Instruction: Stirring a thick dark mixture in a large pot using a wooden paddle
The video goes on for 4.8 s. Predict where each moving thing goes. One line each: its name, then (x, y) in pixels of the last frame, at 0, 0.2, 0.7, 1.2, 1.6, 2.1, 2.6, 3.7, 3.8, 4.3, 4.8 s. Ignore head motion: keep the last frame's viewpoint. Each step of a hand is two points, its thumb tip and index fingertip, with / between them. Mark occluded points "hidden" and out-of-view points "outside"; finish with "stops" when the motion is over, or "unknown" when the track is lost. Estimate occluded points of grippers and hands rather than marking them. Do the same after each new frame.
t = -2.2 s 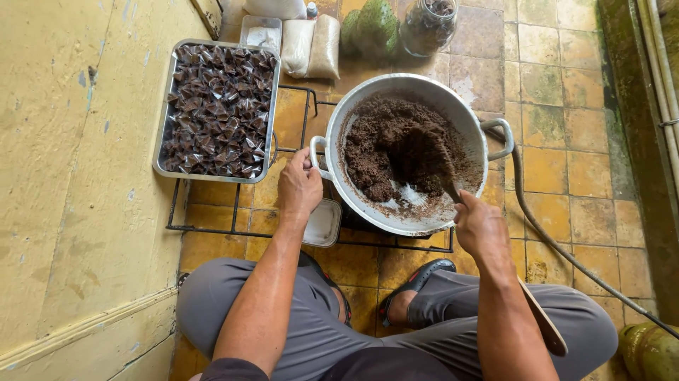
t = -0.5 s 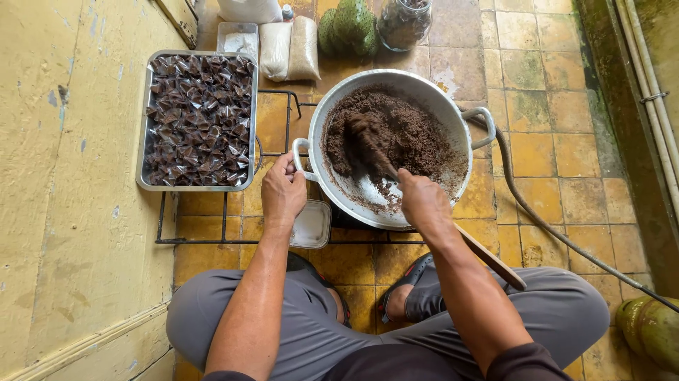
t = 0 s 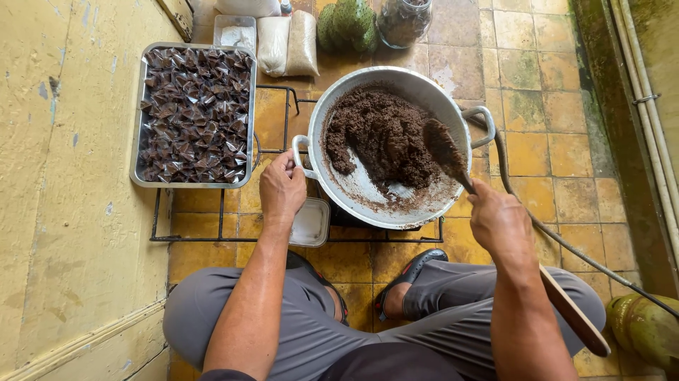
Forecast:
long wooden paddle: (501, 224) (474, 217) (498, 231) (503, 212) (486, 184) (494, 196) (509, 235) (475, 210) (466, 186) (462, 228) (492, 245)
right hand: (473, 196)/(471, 186) (450, 192)/(444, 185) (454, 212)/(438, 201) (464, 196)/(461, 195) (441, 162)/(444, 160) (458, 181)/(444, 173) (464, 225)/(459, 221) (444, 185)/(440, 188) (436, 164)/(433, 170) (426, 214)/(417, 197) (445, 229)/(439, 221)

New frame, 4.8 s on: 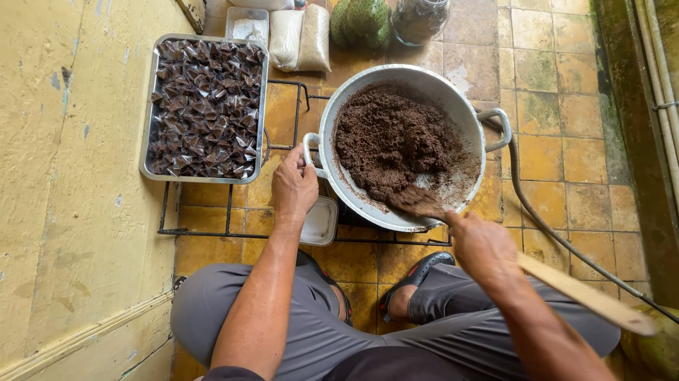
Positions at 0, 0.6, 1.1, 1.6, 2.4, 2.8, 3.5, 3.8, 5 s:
long wooden paddle: (504, 252) (449, 208) (458, 189) (480, 225) (425, 197) (481, 219) (454, 232) (519, 248) (508, 218)
right hand: (457, 233)/(450, 224) (428, 192)/(424, 191) (437, 170)/(433, 164) (444, 208)/(432, 198) (405, 180)/(400, 175) (459, 190)/(453, 184) (429, 215)/(421, 203) (468, 225)/(454, 207) (486, 187)/(483, 178)

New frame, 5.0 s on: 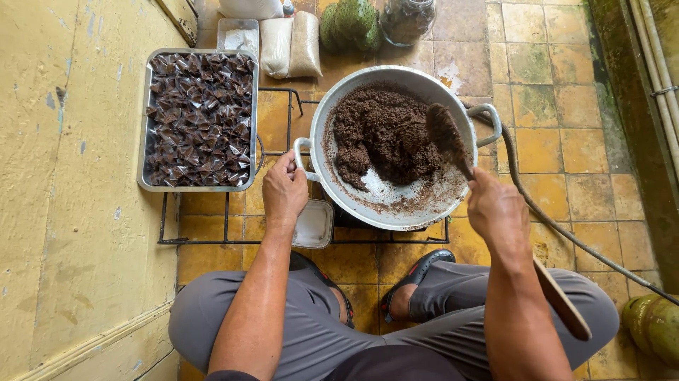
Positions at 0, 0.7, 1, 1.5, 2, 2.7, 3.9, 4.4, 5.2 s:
long wooden paddle: (501, 212) (492, 225) (539, 228) (498, 182) (499, 200) (492, 238) (505, 162) (503, 170) (519, 172)
left hand: (297, 171)/(292, 152) (298, 172)/(293, 152) (298, 173)/(290, 151) (297, 173)/(291, 152) (297, 173)/(292, 152) (297, 174)/(296, 155) (297, 173)/(298, 156) (296, 175)/(294, 157) (317, 168)/(295, 154)
right hand: (477, 181)/(474, 173) (449, 209)/(436, 196) (488, 213)/(484, 210) (459, 158)/(456, 159) (458, 184)/(449, 176) (446, 221)/(447, 224) (472, 144)/(465, 142) (466, 154)/(455, 144) (481, 149)/(465, 138)

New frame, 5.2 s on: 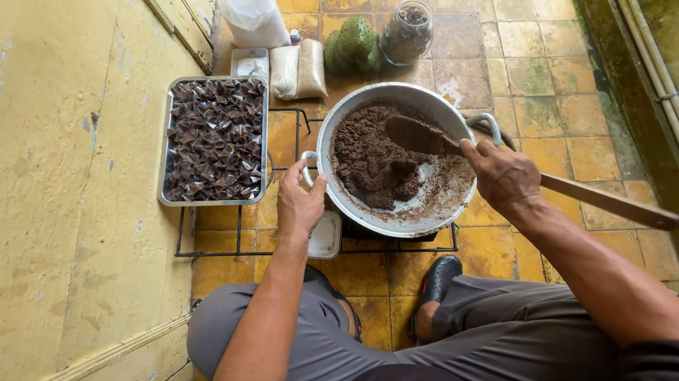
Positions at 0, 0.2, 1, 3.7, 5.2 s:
long wooden paddle: (520, 174) (536, 173) (504, 184) (536, 137) (506, 157)
left hand: (324, 176)/(304, 164) (328, 167)/(309, 151) (319, 176)/(305, 163) (426, 333)/(443, 344) (305, 165)/(299, 153)
right hand: (481, 153)/(465, 144) (496, 154)/(487, 152) (464, 163)/(461, 173) (502, 128)/(494, 135) (453, 157)/(451, 160)

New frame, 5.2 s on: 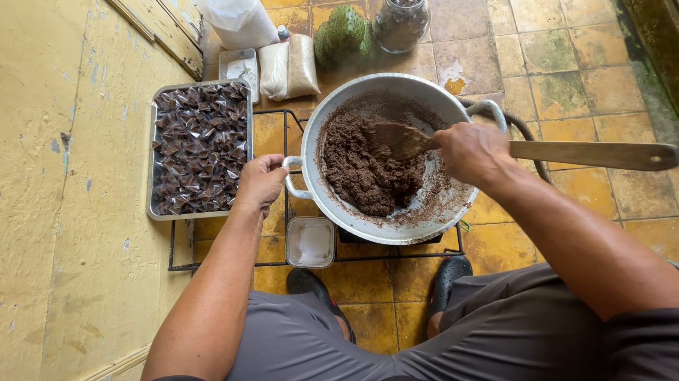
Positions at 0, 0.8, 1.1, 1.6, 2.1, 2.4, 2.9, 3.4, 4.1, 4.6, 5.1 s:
long wooden paddle: (509, 148) (479, 143) (532, 136) (508, 100) (483, 87) (471, 96) (509, 128) (544, 138) (526, 141) (561, 183) (498, 149)
left hand: (288, 170)/(282, 157) (291, 180)/(283, 159) (286, 186)/(285, 168) (292, 187)/(290, 176) (287, 184)/(290, 175) (288, 185)/(290, 175) (285, 181)/(286, 177) (293, 197)/(284, 184) (294, 195)/(282, 180) (295, 192)/(286, 179) (299, 194)/(285, 179)
right hand: (448, 151)/(448, 155) (424, 138)/(426, 143) (484, 140)/(482, 144) (455, 106)/(454, 106) (434, 98)/(430, 101) (414, 108)/(414, 109) (449, 142)/(442, 141) (490, 134)/(486, 134) (460, 142)/(466, 142) (493, 177)/(513, 191) (440, 147)/(447, 144)

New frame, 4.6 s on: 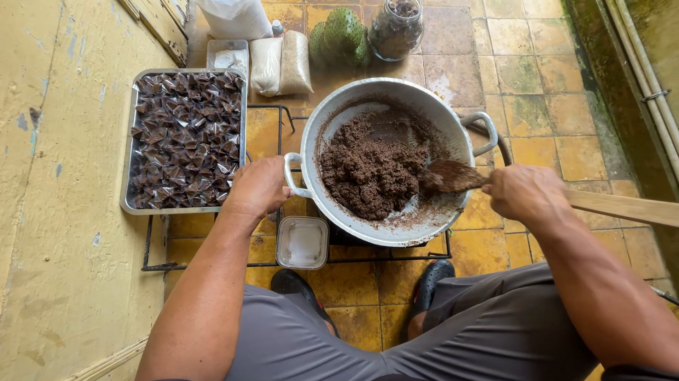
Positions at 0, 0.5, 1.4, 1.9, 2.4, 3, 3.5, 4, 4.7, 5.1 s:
long wooden paddle: (546, 195) (490, 161) (523, 229) (486, 207) (517, 182) (520, 208) (479, 215) (497, 200) (475, 201) (504, 217)
left hand: (291, 192)/(282, 178) (296, 194)/(282, 178) (302, 191)/(285, 176) (300, 191)/(281, 174) (300, 193)/(281, 177) (296, 194)/(296, 168) (303, 195)/(286, 170) stops
right hand: (485, 186)/(502, 200) (436, 155)/(442, 153) (474, 221)/(468, 222) (442, 191)/(442, 195) (473, 165)/(474, 172) (490, 203)/(460, 196) (435, 213)/(428, 201) (448, 183)/(448, 189) (427, 188)/(418, 175) (466, 206)/(456, 203)

